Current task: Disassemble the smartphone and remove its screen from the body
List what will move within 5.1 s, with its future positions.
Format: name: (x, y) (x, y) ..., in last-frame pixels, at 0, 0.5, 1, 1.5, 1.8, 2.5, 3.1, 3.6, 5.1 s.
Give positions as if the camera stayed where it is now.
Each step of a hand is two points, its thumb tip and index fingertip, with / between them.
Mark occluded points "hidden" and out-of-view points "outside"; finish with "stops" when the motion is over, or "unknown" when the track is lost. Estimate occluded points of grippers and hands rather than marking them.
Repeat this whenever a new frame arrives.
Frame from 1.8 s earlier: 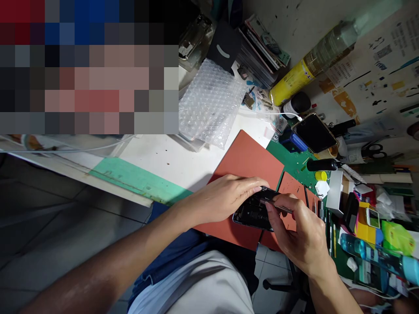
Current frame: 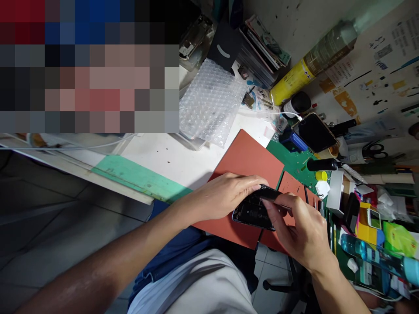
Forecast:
black smartphone screen panel: (265, 189) (265, 190) (265, 189) (265, 189) (265, 189) (265, 190) (270, 191) (288, 196) (284, 194)
red-capped precision screwdriver: (282, 206) (282, 205) (280, 204) (281, 205) (280, 204) (283, 205) (305, 215) (353, 225) hidden
left hand: (258, 186)/(271, 189) (259, 186)/(271, 189) (258, 187)/(270, 189) (258, 187)/(270, 189) (258, 187)/(271, 189) (259, 187)/(270, 189) (256, 186)/(272, 185) (278, 194)/(280, 191) (277, 194)/(270, 196)
right hand: (273, 206)/(272, 209) (274, 205)/(273, 205) (272, 204)/(273, 203) (272, 205)/(273, 202) (273, 206)/(274, 200) (273, 204)/(279, 201) (290, 213)/(300, 208) (349, 217)/(356, 221) unknown

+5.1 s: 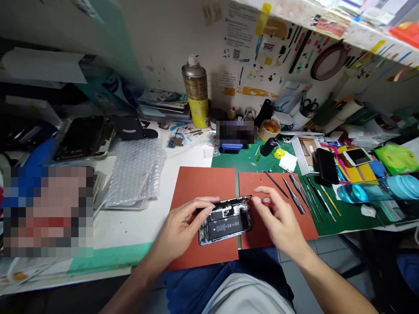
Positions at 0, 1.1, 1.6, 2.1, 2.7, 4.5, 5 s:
red-capped precision screwdriver: hidden (254, 208) (252, 210) (252, 211) (255, 210) (320, 197) (322, 197)
left hand: (212, 208)/(216, 210) (246, 178)/(244, 178) (242, 176)/(244, 176) (242, 176)/(244, 175) (224, 171)/(223, 175) unknown

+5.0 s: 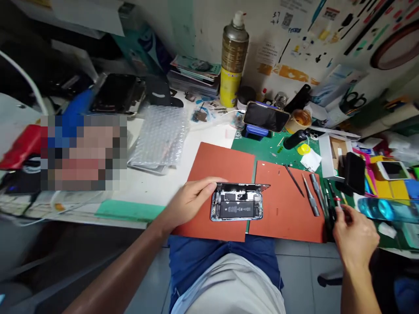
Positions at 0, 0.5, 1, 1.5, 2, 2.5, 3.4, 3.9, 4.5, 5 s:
black smartphone screen panel: (240, 187) (238, 187) (236, 188) (235, 193) (233, 194) (233, 192) (236, 188) (235, 186) stops
metal tweezers: hidden (326, 211) (232, 207) (223, 198) (222, 199) (221, 201) (239, 201) (278, 176) (269, 167) (332, 188)
small metal connector bracket: hidden hidden hidden hidden hidden hidden (229, 202) (273, 177) (266, 164) (268, 164)
right hand: (335, 205)/(335, 204) (338, 211)/(334, 210) (238, 214)/(234, 210) (229, 208)/(224, 204) (230, 209)/(227, 207) (227, 210)/(226, 210) (241, 208)/(237, 205) (282, 181)/(278, 182) (274, 171)/(271, 174) (342, 189)/(330, 184)

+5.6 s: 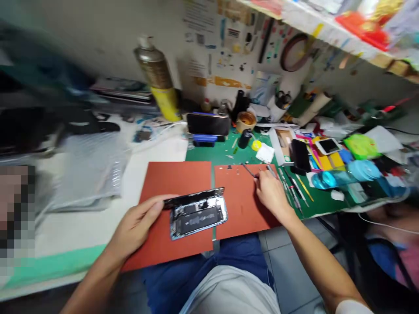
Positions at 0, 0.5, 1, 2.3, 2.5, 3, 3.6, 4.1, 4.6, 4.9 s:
black plastic spudger: (251, 173) (256, 201) (224, 206) (215, 207) (214, 207) (215, 206) (210, 213) (195, 220) (189, 213) (179, 213)
right hand: (256, 180)/(254, 180) (264, 202)/(267, 199) (235, 200)/(238, 204) (222, 202)/(225, 205) (220, 202)/(225, 205) (222, 201)/(225, 203) (221, 207)/(225, 211) (200, 224)/(202, 224) (190, 214)/(195, 219) (182, 211)/(184, 221)

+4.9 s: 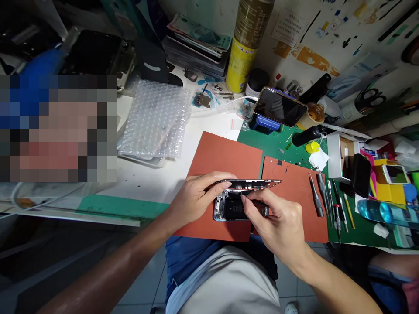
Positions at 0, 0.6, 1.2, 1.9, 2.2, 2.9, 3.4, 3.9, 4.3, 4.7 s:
black smartphone screen panel: (251, 183) (250, 183) (250, 182) (235, 169) (235, 167) (235, 157) (235, 148) (183, 186) (187, 186) (189, 186)
metal tweezers: (337, 217) (337, 217) (337, 217) (337, 217) (337, 217) (335, 206) (306, 225) (244, 201) (243, 198) (242, 197)
black plastic spudger: (242, 198) (240, 196) (253, 198) (290, 198) (296, 196) (299, 204) stops
left hand: (227, 183)/(235, 179) (227, 183)/(236, 180) (226, 181)/(234, 178) (220, 168)/(217, 163) unknown
right hand: (247, 198)/(246, 209) (244, 196)/(241, 202) (259, 193)/(259, 199) (300, 206)/(298, 204) (307, 210)/(300, 206) (334, 212)/(328, 213) (310, 235)/(304, 226) (260, 210)/(249, 201) (258, 206)/(247, 197) (256, 206)/(247, 197)

